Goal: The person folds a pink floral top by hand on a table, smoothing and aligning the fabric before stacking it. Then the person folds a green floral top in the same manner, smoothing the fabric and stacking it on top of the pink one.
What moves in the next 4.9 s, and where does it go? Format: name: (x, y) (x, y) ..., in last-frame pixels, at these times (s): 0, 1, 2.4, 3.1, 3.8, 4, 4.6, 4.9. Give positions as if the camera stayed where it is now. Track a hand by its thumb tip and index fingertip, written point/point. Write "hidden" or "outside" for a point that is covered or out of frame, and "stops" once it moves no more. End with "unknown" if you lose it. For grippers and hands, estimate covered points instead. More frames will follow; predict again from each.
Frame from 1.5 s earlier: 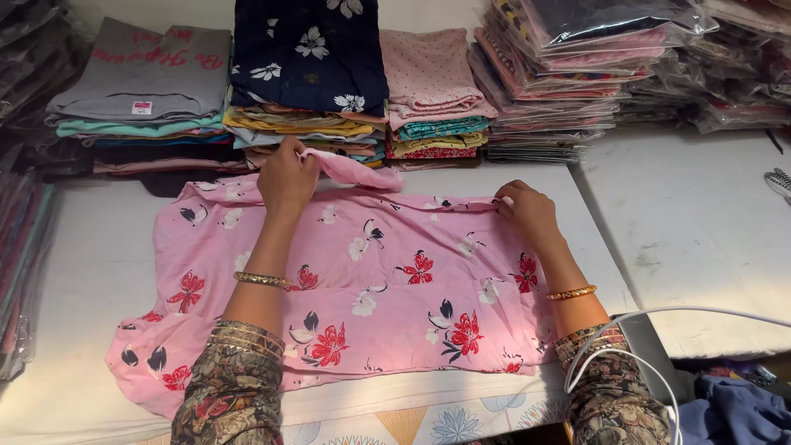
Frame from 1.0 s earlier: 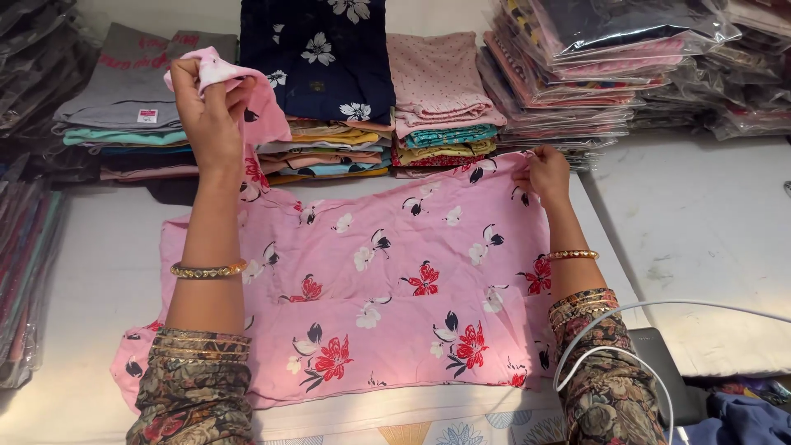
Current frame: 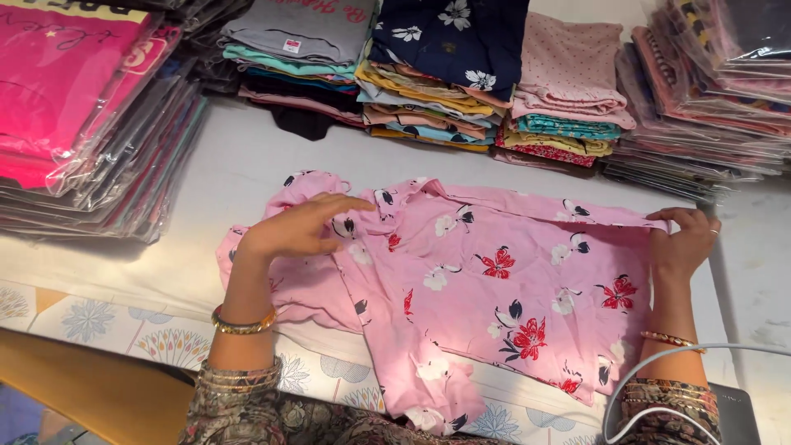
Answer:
pink floral top: (451, 278) (444, 267) (421, 273) (417, 277) (418, 274) (419, 274) (422, 270) (441, 261)
left hand: (338, 248)/(371, 207) (285, 154)/(278, 147) (270, 175)/(282, 172) (374, 214)/(377, 185) (374, 215)/(377, 186) (377, 215)/(376, 193) (385, 195)/(374, 184) (408, 188)/(400, 175)
right hand: (660, 232)/(650, 220) (664, 224)/(674, 203) (685, 292)/(657, 260) (627, 284)/(663, 258) (633, 332)/(666, 330) (630, 307)/(644, 295) (635, 282)/(644, 267) (656, 279)/(671, 265)

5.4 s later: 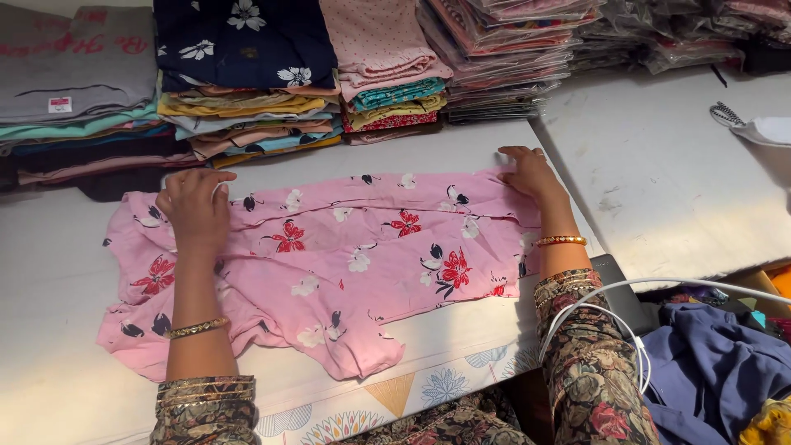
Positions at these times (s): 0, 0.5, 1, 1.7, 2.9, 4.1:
pink floral top: (334, 256) (358, 245) (353, 230) (348, 239) (328, 261) (330, 249)
left hand: (227, 189)/(231, 179) (114, 235)/(87, 198) (160, 221)/(121, 185) (106, 207)/(106, 200) (96, 221)/(96, 230) (72, 323)/(46, 301)
right hand: (502, 169)/(503, 143) (465, 166)/(466, 141) (332, 288)/(335, 274) (411, 310)/(390, 282) (470, 166)/(472, 157) (411, 216)/(400, 201)

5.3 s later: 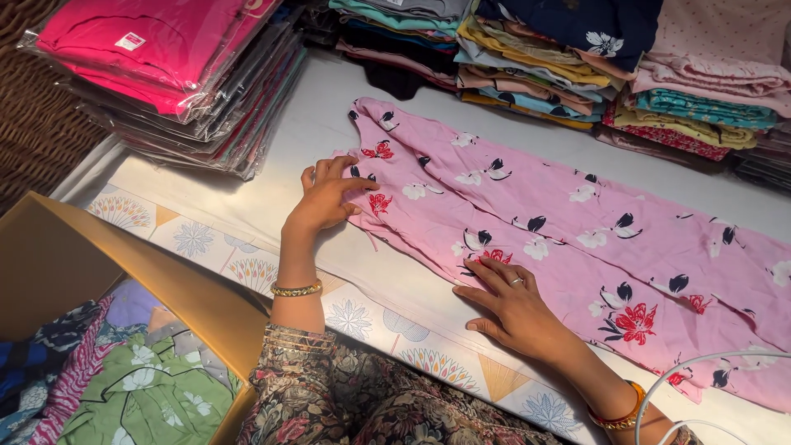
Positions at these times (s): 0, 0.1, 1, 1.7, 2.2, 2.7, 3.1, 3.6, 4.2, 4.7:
left hand: (362, 216)/(375, 192) (362, 211)/(373, 194) (346, 169)/(350, 168) (338, 182)/(335, 144) (327, 189)/(312, 157) (323, 169)/(316, 156) (321, 168)/(313, 157) (299, 159)/(297, 150) (316, 176)/(305, 160) (481, 251)/(497, 210)
right hand: (467, 328)/(458, 289) (468, 328)/(458, 288) (404, 220)/(398, 205) (391, 270)/(370, 247) (405, 301)/(392, 263) (406, 303)/(394, 263) (408, 305)/(398, 265) (410, 305)/(399, 265) (415, 309)/(404, 265) (582, 278)/(585, 238)

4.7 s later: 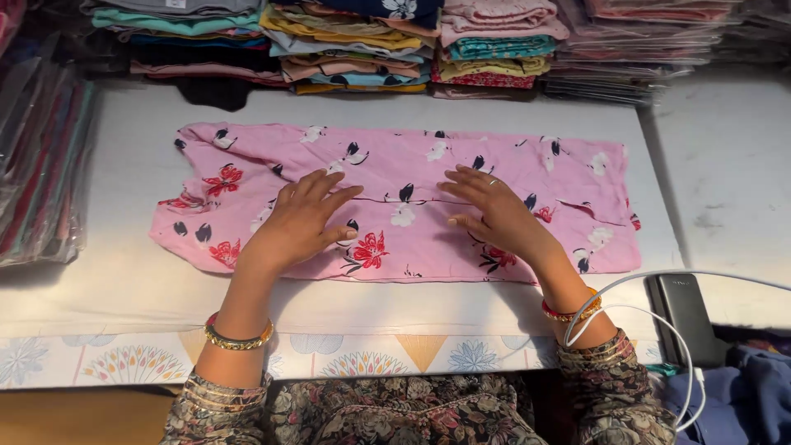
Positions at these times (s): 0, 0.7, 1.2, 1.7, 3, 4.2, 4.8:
pink floral top: (398, 204) (370, 211) (372, 213) (371, 215) (366, 216) (367, 218) (374, 220)
left hand: (354, 231)/(356, 185) (486, 263)/(501, 231) (523, 264)/(542, 226) (532, 254)/(540, 207) (474, 211)/(482, 185) (587, 200)/(592, 192) (568, 193)/(577, 190)
right hand: (449, 223)/(440, 186) (588, 231)/(589, 212) (568, 205)/(573, 185) (564, 222)/(567, 197) (592, 195)/(601, 168) (607, 203)/(643, 172) (605, 224)/(639, 181)

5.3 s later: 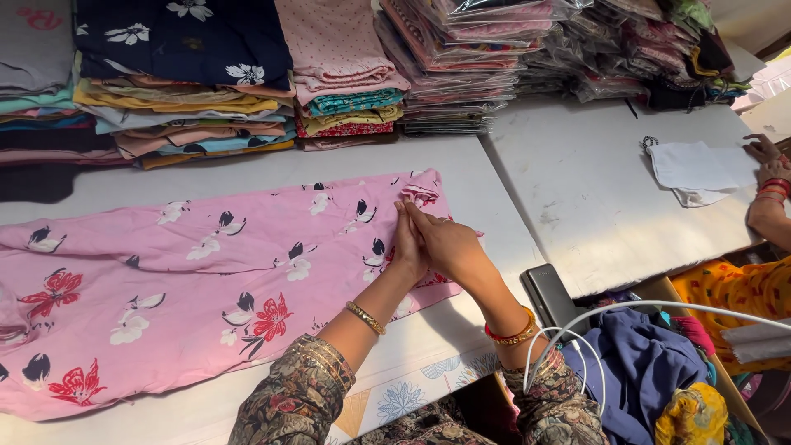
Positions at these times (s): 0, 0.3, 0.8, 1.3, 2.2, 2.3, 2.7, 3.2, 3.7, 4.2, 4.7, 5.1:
pink floral top: (247, 278) (245, 274) (234, 272) (235, 276) (242, 280) (244, 275) (240, 276) (234, 275) (229, 276) stops
left hand: (399, 203)/(441, 216) (396, 194)/(412, 189) (412, 181)/(411, 169) (401, 168)/(410, 146) (400, 192)/(423, 188) (397, 200)/(418, 195) (393, 177)/(403, 155) (385, 184)/(391, 163) (399, 208)/(413, 197) (416, 225)/(420, 216) (413, 213)/(409, 207) (429, 236)/(414, 234)
right hand: (425, 232)/(410, 197) (469, 207)/(462, 181) (423, 249)/(420, 207) (464, 272)/(457, 259) (474, 274)/(469, 253) (461, 292)/(454, 259) (457, 287)/(435, 261) (421, 212)/(419, 194) (435, 201)/(433, 190) (433, 198)/(429, 189) (415, 223)/(415, 187) (435, 203)/(439, 178)

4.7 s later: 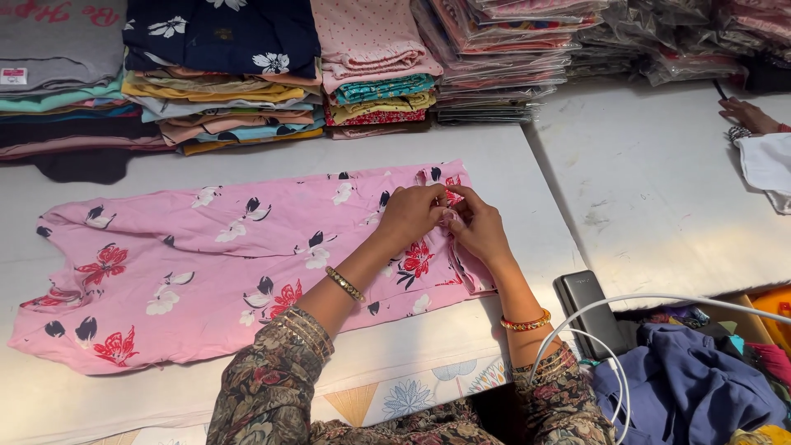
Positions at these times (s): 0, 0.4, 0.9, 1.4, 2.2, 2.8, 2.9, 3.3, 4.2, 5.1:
pink floral top: (260, 262) (260, 258) (258, 260) (261, 259) (267, 255) (267, 260) (265, 260) (259, 260) (266, 256) (237, 254)
left hand: (444, 212)/(440, 206) (458, 237)/(443, 233) (434, 215)/(425, 218) (434, 222)/(458, 213) (458, 262)/(471, 226) (468, 222)/(469, 187) (468, 222)/(468, 187) (464, 220)/(469, 192) (443, 228)/(453, 224) (368, 269)/(366, 237)
right hand: (445, 222)/(447, 185) (468, 202)/(473, 177) (457, 211)/(456, 186) (476, 244)/(470, 228) (482, 232)/(491, 205) (498, 288)/(494, 282) (502, 289)/(499, 282) (509, 269)/(505, 251) (462, 227)/(476, 191) (362, 174)/(337, 172)

